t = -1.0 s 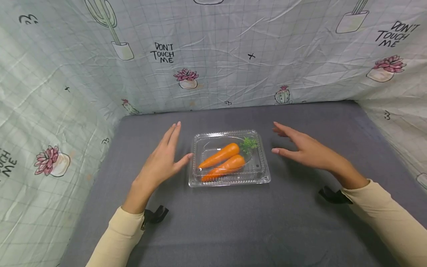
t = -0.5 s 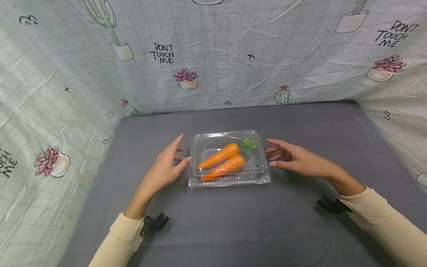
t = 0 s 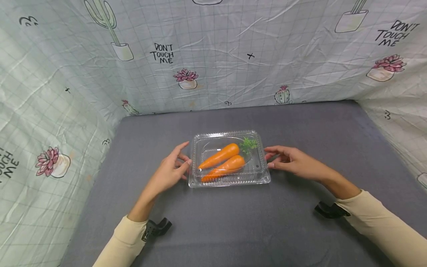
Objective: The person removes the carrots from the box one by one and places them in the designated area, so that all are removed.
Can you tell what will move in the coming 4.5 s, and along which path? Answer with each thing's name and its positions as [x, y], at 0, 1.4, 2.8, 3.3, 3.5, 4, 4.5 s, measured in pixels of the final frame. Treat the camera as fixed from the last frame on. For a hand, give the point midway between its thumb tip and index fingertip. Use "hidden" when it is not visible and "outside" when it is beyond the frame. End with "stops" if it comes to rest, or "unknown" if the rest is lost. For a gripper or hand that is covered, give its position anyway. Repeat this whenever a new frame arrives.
right hand: [265, 158] [264, 163] [263, 170] stops

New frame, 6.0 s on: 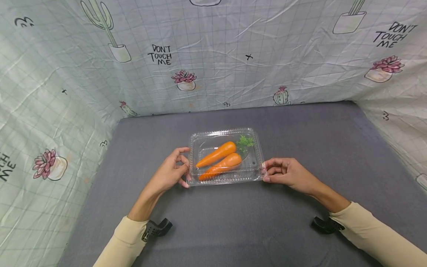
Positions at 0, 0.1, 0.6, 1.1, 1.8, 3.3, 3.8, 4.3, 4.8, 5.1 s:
right hand: [263, 175] [263, 175] [263, 175] [263, 176] [264, 177] [262, 178] [262, 178] [260, 167] stops

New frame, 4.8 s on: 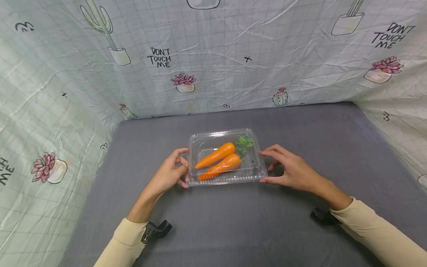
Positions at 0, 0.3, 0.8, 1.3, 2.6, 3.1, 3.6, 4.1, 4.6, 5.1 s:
right hand: [260, 169] [261, 169] [261, 169] [261, 165] [260, 136] [258, 127] [255, 116] [253, 108] [250, 104] [249, 105]

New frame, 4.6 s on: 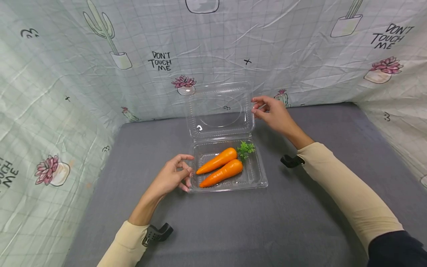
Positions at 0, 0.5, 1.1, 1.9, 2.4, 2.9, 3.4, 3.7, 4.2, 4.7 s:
right hand: [250, 106] [249, 107] [250, 116] [251, 120] [251, 122] [253, 121] [252, 126] [249, 130] [244, 138] [239, 146]

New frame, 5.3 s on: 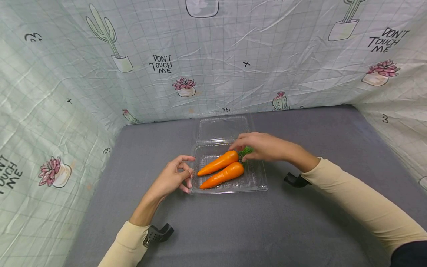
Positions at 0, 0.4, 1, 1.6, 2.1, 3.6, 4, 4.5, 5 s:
orange carrot with green leaves: [225, 175] [225, 175] [225, 175] [225, 176] [226, 177] [227, 174] [226, 168] [228, 159] [232, 150]
right hand: [234, 157] [234, 161] [232, 166] [231, 174] [231, 176] [234, 174] [232, 170] [233, 164] [236, 158]

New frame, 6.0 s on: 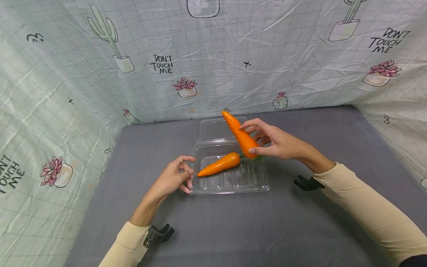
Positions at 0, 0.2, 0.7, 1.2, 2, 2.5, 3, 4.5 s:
orange carrot with green leaves: [242, 136] [245, 136] [253, 133] [261, 131] [271, 130] [273, 129] [273, 131] [275, 137]
right hand: [245, 140] [246, 141] [252, 138] [259, 135] [270, 132] [271, 131] [270, 133] [272, 135]

